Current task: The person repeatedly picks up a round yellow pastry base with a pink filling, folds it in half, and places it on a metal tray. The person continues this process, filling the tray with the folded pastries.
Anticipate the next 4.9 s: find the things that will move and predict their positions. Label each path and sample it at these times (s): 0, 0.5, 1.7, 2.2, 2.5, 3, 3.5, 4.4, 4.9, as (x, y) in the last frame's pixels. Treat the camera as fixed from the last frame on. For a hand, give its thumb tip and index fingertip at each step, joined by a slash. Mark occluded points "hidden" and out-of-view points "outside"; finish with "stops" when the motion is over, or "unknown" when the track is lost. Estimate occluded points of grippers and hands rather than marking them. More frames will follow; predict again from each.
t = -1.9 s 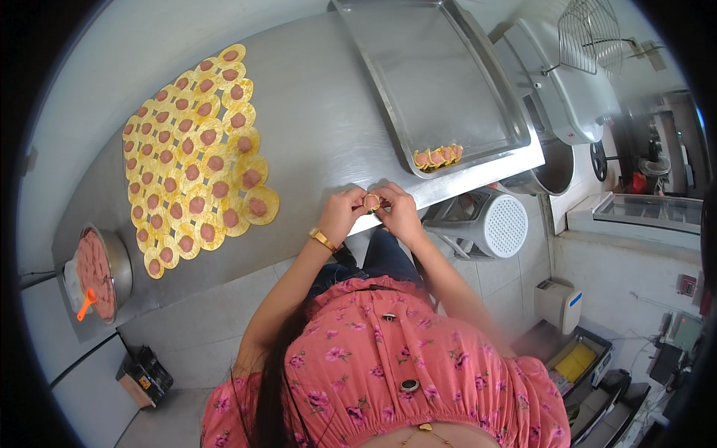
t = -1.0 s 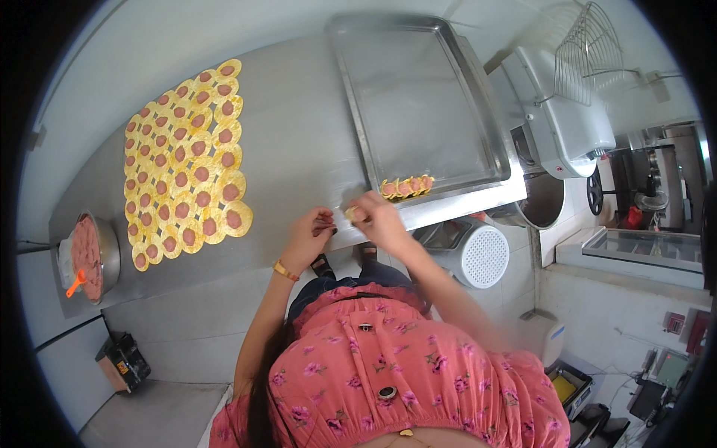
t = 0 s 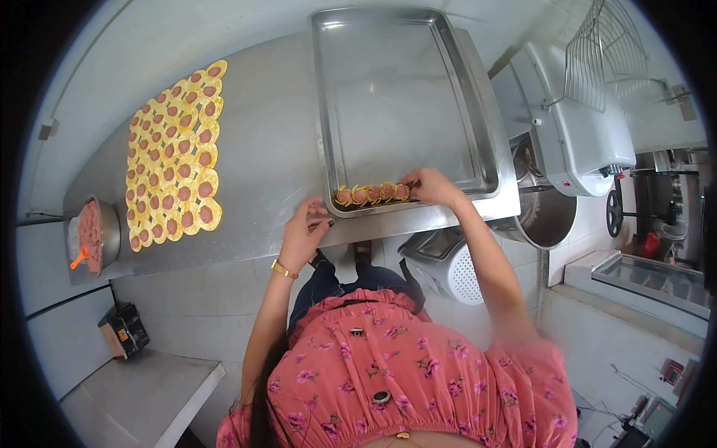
left hand: (325, 223)/(319, 201) (335, 219)/(321, 194) (267, 237)/(267, 224) (213, 245)/(210, 240) (208, 241)/(206, 236) (208, 236)/(203, 233) stops
right hand: (413, 188)/(400, 182) (397, 192)/(383, 187) (377, 187)/(361, 180) (373, 192)/(355, 189) (391, 162)/(375, 155) (388, 219)/(368, 182) (392, 215)/(375, 181) (398, 219)/(378, 183) (413, 216)/(398, 169)

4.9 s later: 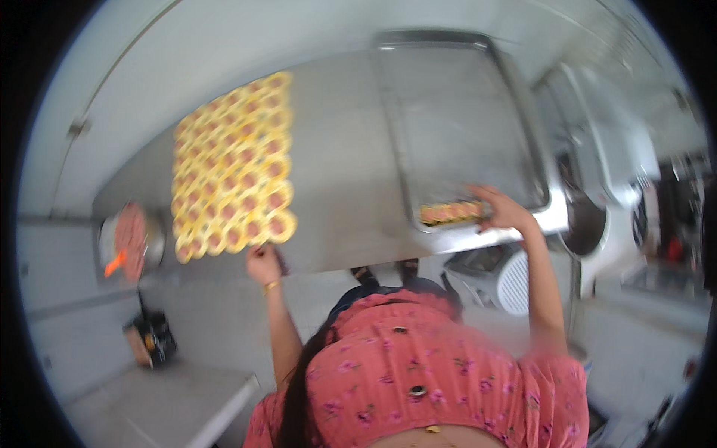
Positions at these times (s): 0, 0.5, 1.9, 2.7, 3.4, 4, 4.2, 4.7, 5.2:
yellow pastry with pink filling: (279, 226) (279, 226) (314, 224) (319, 225) (325, 231) (335, 230) (339, 233) (342, 235) (344, 238)
left hand: (268, 245)/(261, 247) (279, 238)/(278, 241) (317, 238)/(312, 224) (321, 236)/(315, 230) (320, 239)/(316, 223) (332, 239)/(332, 217) (340, 242)/(336, 226) (347, 242)/(342, 228) (351, 248)/(341, 236)
right hand: (482, 231)/(468, 187) (404, 249)/(384, 221) (333, 230)/(322, 215) (338, 225)/(334, 217) (345, 229)/(340, 221) (355, 235)/(344, 218) (358, 234)/(349, 221) (361, 239)/(352, 227) (362, 239)/(355, 229)

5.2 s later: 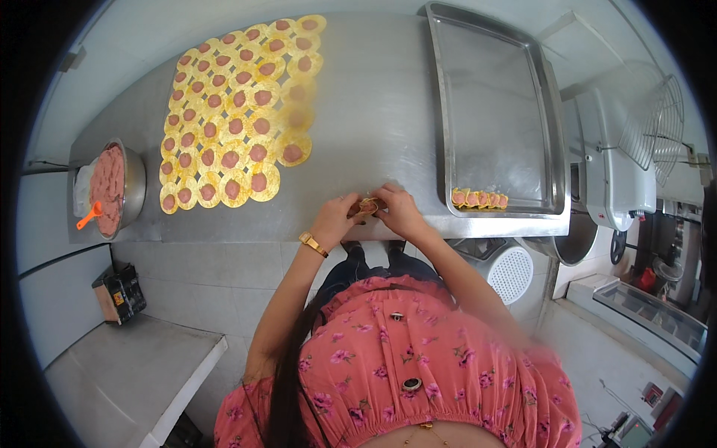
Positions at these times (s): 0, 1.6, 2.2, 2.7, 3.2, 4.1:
yellow pastry with pink filling: (367, 206) (372, 216) (375, 210) (396, 207) (505, 193) (498, 195)
left hand: (366, 216)/(357, 203) (367, 221)/(363, 210) (368, 216)/(364, 205) (385, 217)/(383, 202) (423, 214)/(425, 192) (432, 209)/(433, 188)
right hand: (378, 209)/(372, 197) (380, 221)/(376, 210) (379, 216)/(376, 207) (402, 214)/(398, 198) (511, 201)/(507, 187) (509, 200)/(500, 187)

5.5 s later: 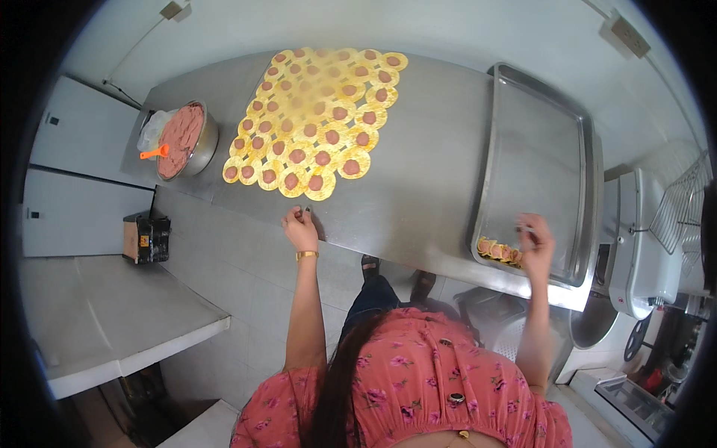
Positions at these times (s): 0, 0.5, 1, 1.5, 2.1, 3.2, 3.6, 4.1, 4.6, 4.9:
yellow pastry with pink filling: (353, 166) (353, 166) (353, 166) (356, 167) (408, 214) (413, 214) (411, 217) (411, 213) stops
yellow pastry with pink filling: (317, 184) (318, 192) (317, 201) (321, 194) (315, 193) stops
left hand: (308, 210)/(301, 207) (318, 205)/(315, 203) (316, 213)/(307, 201) (313, 202)/(311, 196) (388, 210)/(383, 203) (401, 207)/(408, 198) (393, 213)/(405, 204) (402, 219)/(411, 206) (408, 220)/(404, 213) (406, 219)/(404, 208)
right hand: (523, 232)/(519, 218) (351, 196)/(353, 190) (386, 169)/(390, 166) (383, 166)/(385, 165) (431, 222)/(431, 223) (423, 229)/(421, 229) (429, 228)/(428, 224) (419, 229)/(423, 216) (422, 221)/(429, 211) (422, 227)/(427, 216)

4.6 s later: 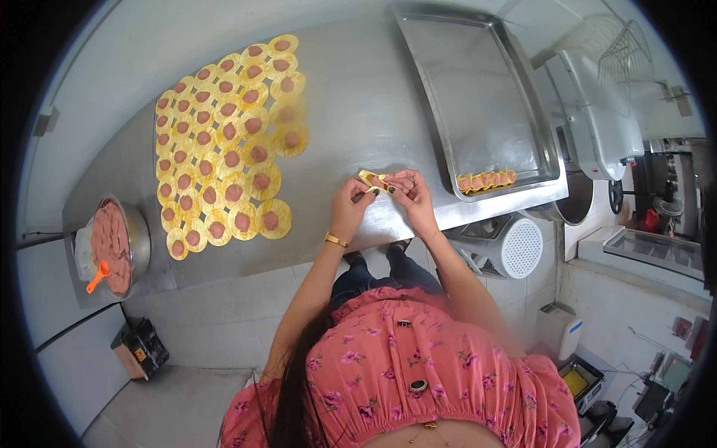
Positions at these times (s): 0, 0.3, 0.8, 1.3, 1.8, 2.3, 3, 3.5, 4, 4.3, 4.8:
yellow pastry with pink filling: (375, 183) (381, 184) (383, 192) (382, 198) (381, 205) stops
left hand: (375, 195)/(367, 191) (375, 196)/(367, 187) (372, 201)/(369, 197) (377, 205)/(372, 191) (376, 215)/(376, 200) (379, 213)/(374, 200) (379, 211)/(376, 199) (376, 207)/(375, 196) (377, 206)/(375, 195) (379, 210)/(372, 202) (372, 210)/(371, 200)
right hand: (391, 190)/(393, 177) (393, 195)/(393, 183) (392, 201)/(391, 186) (389, 202)/(386, 188) (387, 209)/(384, 194) (386, 213)/(380, 194) (387, 211)/(384, 191) (392, 209)/(390, 191) (389, 208)/(387, 193) (387, 209)/(383, 199) (386, 214)/(382, 194)

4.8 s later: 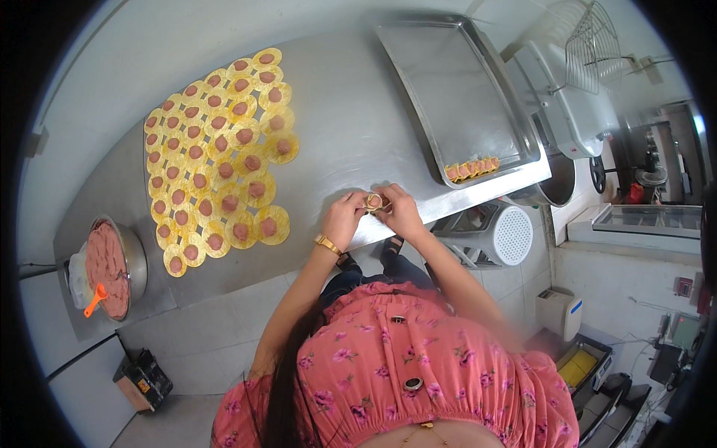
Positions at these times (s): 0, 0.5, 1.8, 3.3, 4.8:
yellow pastry with pink filling: (374, 202) (370, 201) (490, 163) (492, 162) (501, 161)
yellow pastry with pink filling: (283, 147) (283, 147) (282, 168) (293, 170) (323, 189)
left hand: (366, 208)/(364, 198) (335, 202)/(332, 197) (280, 183)/(279, 191) (287, 187)/(285, 191) (309, 205)/(300, 199)
right hand: (380, 212)/(374, 193) (371, 207)/(361, 194) (495, 173)/(484, 159) (497, 164)/(486, 157) (343, 177)/(341, 169)

